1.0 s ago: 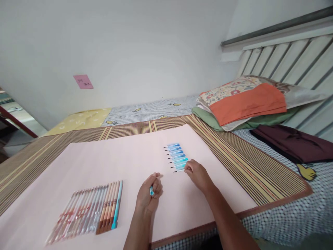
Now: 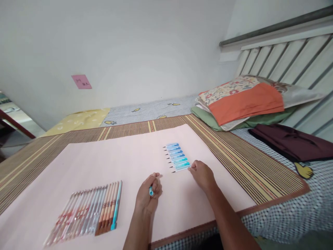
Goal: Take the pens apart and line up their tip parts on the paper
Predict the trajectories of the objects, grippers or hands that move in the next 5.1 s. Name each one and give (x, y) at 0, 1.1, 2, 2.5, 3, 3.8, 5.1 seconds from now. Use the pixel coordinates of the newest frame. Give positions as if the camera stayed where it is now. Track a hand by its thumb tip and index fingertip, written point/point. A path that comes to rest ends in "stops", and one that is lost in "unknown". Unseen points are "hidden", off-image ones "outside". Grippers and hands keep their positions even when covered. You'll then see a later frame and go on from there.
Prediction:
teal pen cap section: (151, 191) (151, 190) (154, 183) (184, 171) stops
left hand: (156, 173)/(159, 175) (156, 173)/(158, 175) (159, 174)/(157, 181) (154, 172)/(157, 175) (154, 173)/(157, 175) (154, 173)/(157, 175) (195, 233)/(189, 242)
right hand: (191, 168)/(193, 171) (190, 167)/(193, 168) (155, 185)/(154, 184) (187, 173)/(182, 172) (190, 171)/(185, 171) (190, 170)/(185, 170) (201, 163)/(201, 162)

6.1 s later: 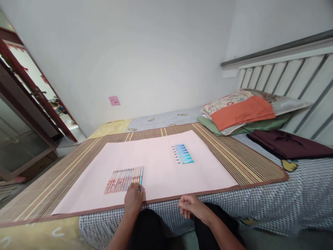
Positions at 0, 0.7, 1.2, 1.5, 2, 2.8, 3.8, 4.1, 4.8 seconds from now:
light blue pen barrel: (142, 176) (144, 175) (157, 188) (172, 193) (164, 168) (202, 145) (198, 145) (198, 145) (170, 158)
left hand: (141, 188)/(141, 190) (148, 185)/(150, 188) (156, 196)/(154, 202) (174, 214)/(169, 219) (170, 184)/(165, 189) (178, 159)/(177, 156) (179, 160)/(178, 157) (170, 156)/(170, 155) (165, 157)/(165, 157)
right hand: (178, 203)/(180, 208) (178, 202)/(179, 205) (179, 199)/(179, 204) (173, 203)/(172, 210) (164, 179)/(167, 183) (200, 148)/(197, 150) (198, 148)/(195, 150) (197, 148)/(194, 150) (178, 160)/(176, 164)

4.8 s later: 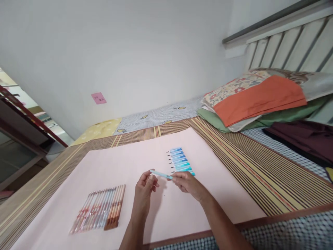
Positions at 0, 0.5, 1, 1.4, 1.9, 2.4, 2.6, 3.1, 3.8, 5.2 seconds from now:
light blue pen barrel: (160, 174) (162, 179) (165, 180) (163, 183) (165, 180) (162, 181) (161, 182) (154, 176) (158, 179) (155, 177)
teal pen cap section: hidden hidden hidden hidden hidden hidden (180, 168) (170, 174) (170, 189) (159, 194)
white pen refill: hidden hidden hidden hidden hidden hidden (168, 176) (157, 166) (162, 170) (160, 166)
left hand: (154, 175)/(154, 172) (159, 183)/(157, 182) (161, 181)/(163, 190) (163, 182)/(162, 185) (159, 180)/(161, 187) (156, 177)/(162, 190) (157, 177)/(161, 190) (151, 177)/(156, 182) (155, 177)/(161, 186) (151, 177)/(157, 184)
right hand: (171, 178)/(169, 182) (168, 174)/(167, 174) (167, 175)/(167, 177) (168, 173)/(169, 177) (168, 173)/(168, 176) (168, 173)/(168, 175) (171, 171)/(170, 173) (172, 171)/(170, 173) (154, 187)/(154, 194) (160, 195)/(156, 190)

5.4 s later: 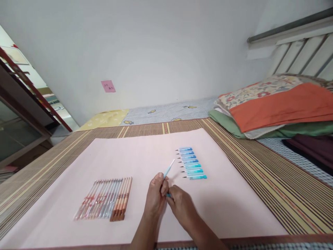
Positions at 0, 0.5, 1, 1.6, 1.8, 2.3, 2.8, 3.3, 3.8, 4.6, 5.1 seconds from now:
light blue pen barrel: (167, 172) (180, 180) (180, 180) (180, 184) (185, 184) (197, 181) stops
teal pen cap section: (168, 195) (174, 203) (174, 203) (174, 202) (174, 203) (170, 200) stops
white pen refill: (172, 162) (191, 175) (210, 170) (189, 189) (194, 186) hidden hidden hidden (209, 174) (200, 184) (199, 184)
left hand: (161, 172)/(167, 180) (173, 178)/(172, 187) (173, 177)/(173, 186) (180, 184)/(177, 186) (178, 181)/(178, 182) (170, 175)/(171, 180) stops
right hand: (169, 195)/(166, 197) (189, 173)/(187, 174) (222, 166)/(216, 166) (190, 186)/(183, 187) (195, 184)/(190, 185) (206, 182)/(202, 181) (205, 181)/(202, 180) (204, 180)/(201, 180) (206, 173)/(205, 178) (206, 186)/(204, 185) (210, 184)/(211, 184)

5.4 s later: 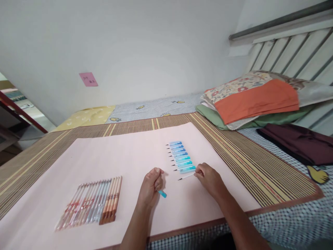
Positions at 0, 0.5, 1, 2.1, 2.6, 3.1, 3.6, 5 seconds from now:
teal pen cap section: (162, 194) (163, 194) (163, 194) (163, 194) (164, 193) (190, 179) (192, 176) (190, 174)
left hand: (160, 168)/(162, 174) (160, 167)/(162, 174) (160, 168)/(162, 174) (160, 168)/(163, 174) (152, 167)/(159, 172) (164, 170)/(168, 174) (170, 174)/(172, 177) (181, 185)/(181, 175)
right hand: (197, 173)/(197, 175) (193, 173)/(200, 173) (192, 173)/(198, 174) (192, 172)/(198, 174) (166, 193)/(168, 192) (194, 180)/(190, 181) (198, 176)/(195, 176) (196, 176)/(196, 170)

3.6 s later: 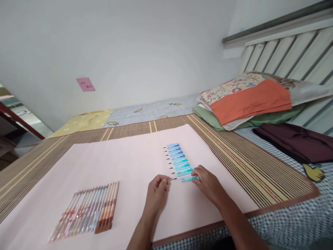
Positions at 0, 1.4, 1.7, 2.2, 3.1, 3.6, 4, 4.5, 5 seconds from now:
left hand: (168, 178)/(169, 180) (179, 188)/(179, 178) (179, 188)/(179, 178) (178, 188)/(179, 178) (177, 188)/(178, 177) (177, 188)/(178, 179) (173, 184)/(178, 178) (176, 188)/(183, 184) (170, 184)/(174, 179)
right hand: (196, 179)/(193, 178) (194, 179)/(194, 173) (194, 180)/(197, 175) (194, 181)/(193, 174) (192, 175)/(193, 172) (192, 175)/(193, 171) (196, 178)/(196, 173) stops

